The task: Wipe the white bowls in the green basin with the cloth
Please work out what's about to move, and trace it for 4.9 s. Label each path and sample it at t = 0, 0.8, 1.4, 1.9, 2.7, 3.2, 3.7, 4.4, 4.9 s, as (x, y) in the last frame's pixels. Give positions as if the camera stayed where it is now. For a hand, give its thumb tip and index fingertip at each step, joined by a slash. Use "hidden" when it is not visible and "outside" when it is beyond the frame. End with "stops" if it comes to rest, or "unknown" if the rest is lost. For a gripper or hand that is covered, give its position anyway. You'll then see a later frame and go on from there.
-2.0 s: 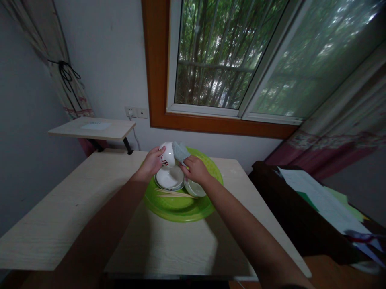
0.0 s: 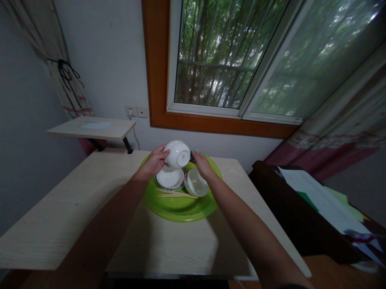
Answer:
gray-blue cloth: hidden (197, 151) (185, 156) (179, 161) (176, 159) (175, 163) (170, 160) (173, 161) (174, 164)

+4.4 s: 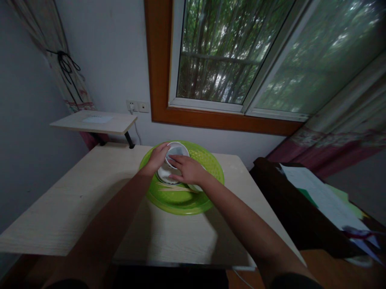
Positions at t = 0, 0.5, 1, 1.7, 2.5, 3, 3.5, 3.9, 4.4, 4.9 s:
right hand: (170, 178)/(169, 160) (172, 173)/(171, 166) (171, 177)/(168, 160) (170, 180)/(168, 166) (172, 178)/(168, 165) (176, 173)/(177, 165) (170, 176)/(171, 169) (173, 167)/(182, 170) (175, 164)/(178, 172) (171, 169)/(177, 166)

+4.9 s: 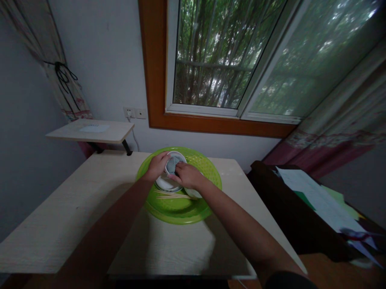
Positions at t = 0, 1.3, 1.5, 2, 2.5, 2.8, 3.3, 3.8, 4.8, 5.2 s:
right hand: (169, 177)/(175, 173) (167, 183)/(174, 178) (167, 187)/(170, 177) (169, 183)/(175, 173) (170, 184)/(171, 178) (169, 181)/(173, 176) (169, 185)/(171, 175) (169, 186)/(174, 171) (165, 187)/(167, 171) (167, 182)/(175, 172)

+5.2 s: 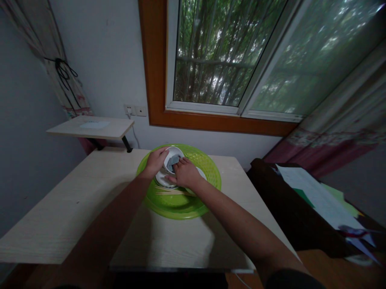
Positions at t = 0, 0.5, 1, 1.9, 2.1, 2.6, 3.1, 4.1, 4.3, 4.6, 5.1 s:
white bowl with red and black pattern: (173, 159) (170, 155) (174, 156) (179, 158) (179, 158) (182, 156) (179, 156) (180, 155) (181, 157) stops
gray-blue cloth: (173, 162) (179, 158) (190, 154) (192, 153) (190, 148) (187, 148) (183, 148) (184, 150) (185, 144) stops
left hand: (168, 151)/(171, 149) (163, 149)/(165, 145) (165, 150)/(169, 144) (169, 161)/(172, 150) (168, 161)/(173, 149) (172, 158)/(171, 150) (168, 160)/(174, 150) (168, 159)/(173, 151) stops
right hand: (167, 178)/(175, 168) (179, 160)/(181, 163) (181, 157)/(182, 156) (188, 157)/(187, 154) (190, 159)/(188, 155) (190, 155)/(188, 153) (189, 160)/(185, 150) (190, 159)/(186, 149) (190, 155)/(187, 152) (189, 157)/(186, 154) (190, 156)/(186, 150)

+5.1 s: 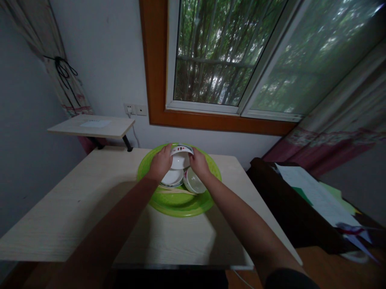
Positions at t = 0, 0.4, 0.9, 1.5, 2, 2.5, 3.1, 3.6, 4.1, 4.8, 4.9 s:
white bowl with red and black pattern: (181, 157) (182, 154) (181, 157) (180, 155) (182, 155) (182, 156) (187, 153) (185, 159) (188, 157) (181, 167) (180, 168)
white ceramic bowl: (173, 176) (173, 176) (173, 176) (173, 176) (173, 176) (173, 176) (172, 172) (173, 168) (173, 165) (173, 159) (172, 159)
gray-blue cloth: (186, 143) (186, 143) (185, 145) (183, 147) (185, 147) (186, 147) hidden hidden hidden (190, 157) (190, 156)
left hand: (170, 155)/(172, 146) (169, 156)/(173, 147) (171, 155)/(172, 146) (169, 156)/(173, 148) (171, 157)/(172, 147) (170, 155)/(176, 146) (170, 161)/(169, 159) unknown
right hand: (191, 155)/(187, 149) (191, 156)/(187, 149) (191, 154)/(187, 150) (190, 157)/(186, 148) (191, 155)/(189, 151) (190, 157)/(188, 148) (198, 152)/(198, 145) (195, 156)/(194, 153) (192, 156)/(195, 157) (189, 160)/(190, 160) (189, 161)/(190, 160)

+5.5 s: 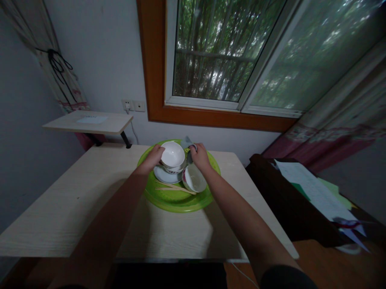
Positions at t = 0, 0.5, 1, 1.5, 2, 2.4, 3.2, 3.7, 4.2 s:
gray-blue cloth: (188, 144) (172, 157) (173, 151) (172, 155) (176, 154) (171, 153) (174, 155) (170, 154) (174, 153)
right hand: (192, 147)/(189, 148) (174, 162)/(169, 158) (171, 164)/(172, 156) (169, 170)/(165, 163) (170, 164)/(176, 163) (170, 169)/(164, 161) (169, 165)/(175, 163) (166, 177)/(163, 164) (172, 170)/(173, 158)

